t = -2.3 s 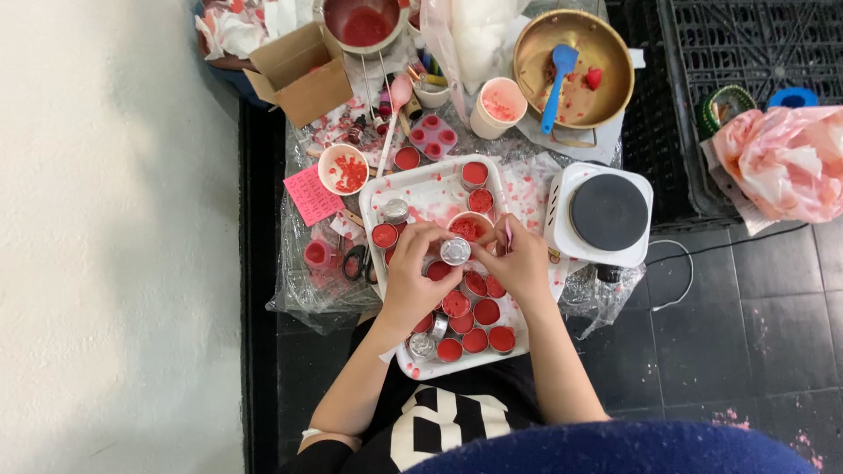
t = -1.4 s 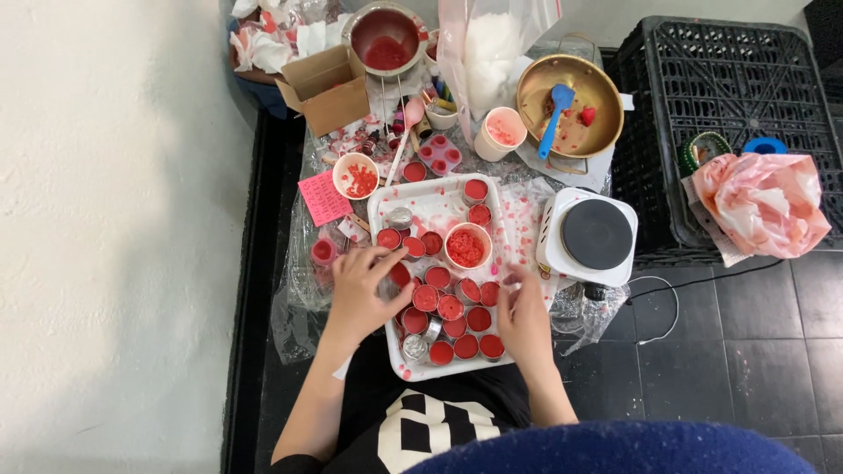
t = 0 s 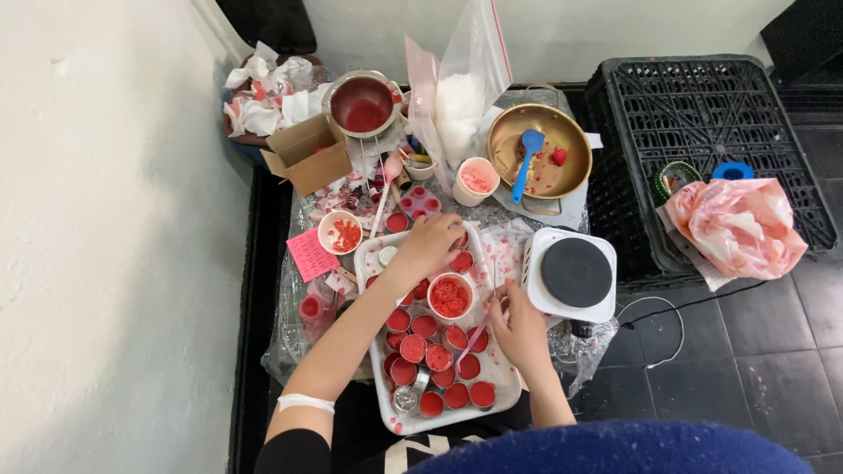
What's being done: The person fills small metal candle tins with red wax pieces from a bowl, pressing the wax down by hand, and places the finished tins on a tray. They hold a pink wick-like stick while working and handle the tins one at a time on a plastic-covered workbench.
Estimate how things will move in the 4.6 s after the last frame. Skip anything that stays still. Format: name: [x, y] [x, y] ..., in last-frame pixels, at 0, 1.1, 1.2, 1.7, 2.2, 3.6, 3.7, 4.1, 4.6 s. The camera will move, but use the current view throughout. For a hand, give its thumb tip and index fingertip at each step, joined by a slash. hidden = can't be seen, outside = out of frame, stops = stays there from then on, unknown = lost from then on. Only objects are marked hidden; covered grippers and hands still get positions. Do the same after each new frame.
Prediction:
small metal tin of red wax: [457, 241] [439, 242] [438, 238] [440, 238] [441, 250] [444, 254] [444, 253] [441, 258] [443, 261]
thin pink stick: [474, 338] [467, 299] stops
left hand: [456, 253]/[458, 237] [427, 251]/[447, 245] [425, 250]/[447, 250] [431, 248]/[446, 251] [432, 254]/[445, 260] [434, 261]/[451, 270] [433, 261]/[451, 269] [442, 280]/[449, 273] [451, 284]/[447, 270]
right hand: [493, 300]/[498, 300] [467, 281]/[464, 257] [464, 276]/[460, 261] [463, 272]/[458, 260] [463, 282]/[456, 271] [464, 288]/[457, 278] [463, 287]/[456, 277] [463, 293]/[457, 284] [465, 295]/[460, 288]

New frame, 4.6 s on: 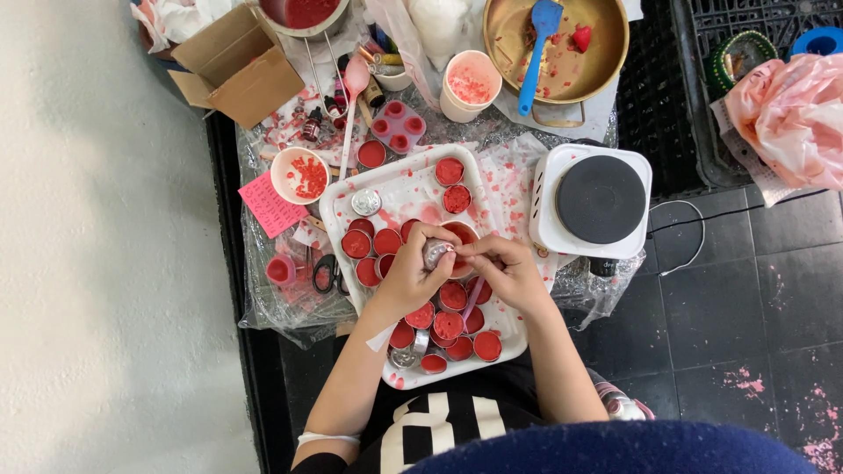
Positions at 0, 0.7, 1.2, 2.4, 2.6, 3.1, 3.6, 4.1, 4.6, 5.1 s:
small metal tin of red wax: [439, 254] [442, 259] [440, 256] [444, 261] [447, 261] [446, 250] [453, 245] [457, 255] [456, 266] [455, 254]
left hand: [452, 254]/[447, 238] [455, 261]/[451, 246] [459, 257]/[448, 243] [464, 268]/[455, 249] [466, 269]/[457, 248] [445, 269]/[452, 232] [446, 260]/[451, 235] [452, 270]/[441, 254] [442, 269]/[442, 256] [458, 273]/[450, 238]
right hand: [470, 260]/[463, 253] [474, 262]/[465, 256] [479, 263]/[473, 257] [482, 266]/[473, 258] [478, 261]/[470, 254] [499, 272]/[471, 240] [465, 256]/[471, 234] [471, 255]/[465, 240] [473, 270]/[471, 264] [468, 268]/[467, 256]

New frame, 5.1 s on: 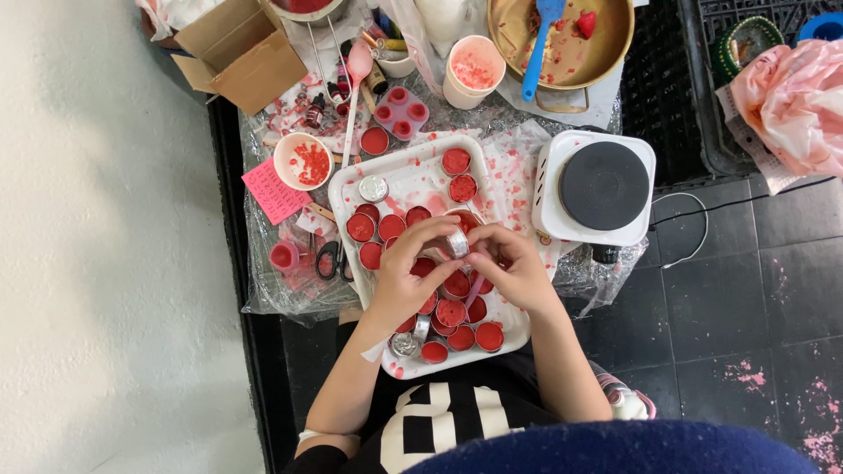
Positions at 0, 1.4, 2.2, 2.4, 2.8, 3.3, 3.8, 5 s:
small metal tin of red wax: [457, 244] [449, 249] [452, 246] [450, 248] [450, 249] [455, 241] [450, 247] [446, 264]
left hand: [460, 263]/[452, 227] [458, 265]/[461, 233] [454, 257]/[442, 244] [456, 256]/[449, 224] [457, 256]/[453, 236] [457, 259]/[459, 228] [457, 267]/[438, 246] [459, 271]/[454, 250]
right hand: [470, 258]/[469, 246] [490, 249]/[484, 239] [477, 259]/[475, 248] [480, 260]/[476, 250] [482, 263]/[478, 250] [469, 266]/[473, 237] [466, 266]/[471, 259] [471, 271]/[469, 258]

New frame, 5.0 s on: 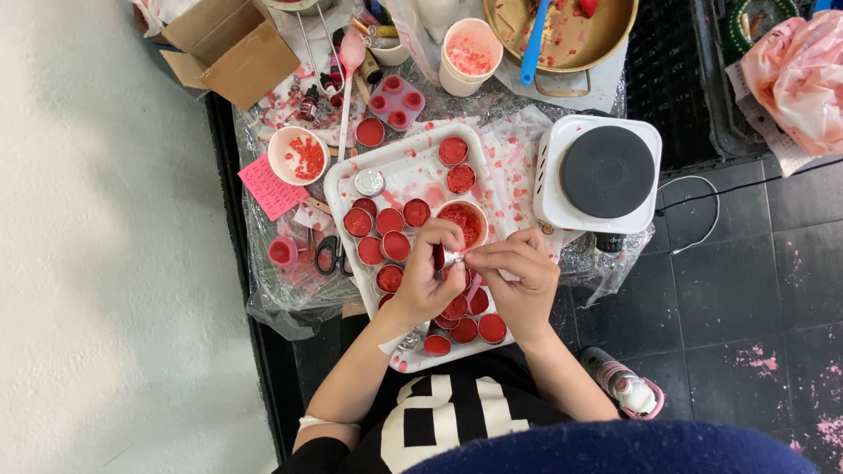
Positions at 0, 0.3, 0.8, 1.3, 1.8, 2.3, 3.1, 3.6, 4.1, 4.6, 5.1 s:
small metal tin of red wax: [447, 258] [444, 254] [442, 260] [440, 262] [443, 265] [437, 246] [448, 247] [445, 250] [432, 235] [431, 239] [431, 242]
left hand: [460, 265]/[454, 244] [459, 266]/[450, 237] [461, 264]/[439, 241] [460, 266]/[441, 244] [464, 271]/[444, 244] [415, 227]/[455, 230] [448, 260]/[462, 227] [452, 256]/[463, 232] [419, 238]/[439, 213] [406, 229]/[431, 221] [403, 228]/[434, 229]
right hand: [472, 265]/[469, 252] [471, 266]/[467, 257] [469, 260]/[470, 252] [470, 260]/[468, 256] [472, 265]/[472, 260] [475, 255]/[476, 247] [464, 258]/[462, 250] [463, 256]/[464, 249] [474, 249]/[461, 220] [468, 238]/[472, 233] [468, 257]/[465, 232]

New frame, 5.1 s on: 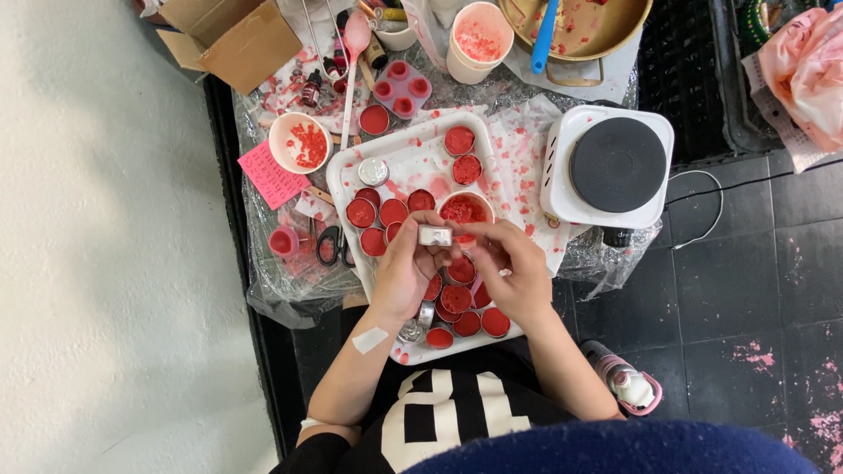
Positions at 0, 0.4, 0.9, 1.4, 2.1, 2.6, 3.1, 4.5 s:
small metal tin of red wax: [435, 236] [451, 252] [451, 249] [444, 240] [446, 237] [449, 240] [452, 241] [457, 235]
left hand: [407, 222]/[438, 223] [434, 248]/[447, 239] [449, 260]/[445, 221] [456, 258]/[432, 225] [457, 253]/[435, 220] [464, 258]/[435, 230] [464, 260]/[438, 229] [469, 254]/[449, 218]
right hand: [472, 252]/[470, 226] [464, 251]/[466, 235] [471, 249]/[473, 220] [481, 264]/[472, 244] [482, 265]/[469, 243] [480, 263]/[470, 243] [479, 258]/[469, 242] [497, 250]/[482, 224]

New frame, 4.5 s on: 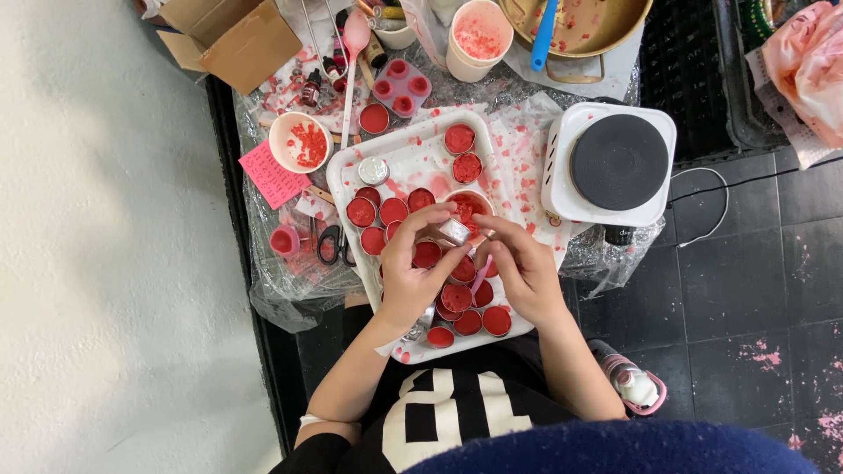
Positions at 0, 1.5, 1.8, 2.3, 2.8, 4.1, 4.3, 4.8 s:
small metal tin of red wax: [453, 230] [458, 240] [454, 242] [455, 244] [456, 247] [450, 255] stops
left hand: [466, 249]/[445, 213] [466, 251]/[449, 239] [465, 248]/[448, 239] [465, 256]/[446, 238] [464, 257]/[445, 245] [458, 268]/[429, 249] [452, 262]/[424, 246] [457, 269]/[424, 241]
right hand: [494, 245]/[479, 219] [483, 256]/[480, 243] [478, 257]/[474, 246] [480, 259]/[477, 250] [485, 259]/[479, 248] [479, 259]/[476, 252] [475, 263]/[466, 257] [476, 258]/[472, 246]

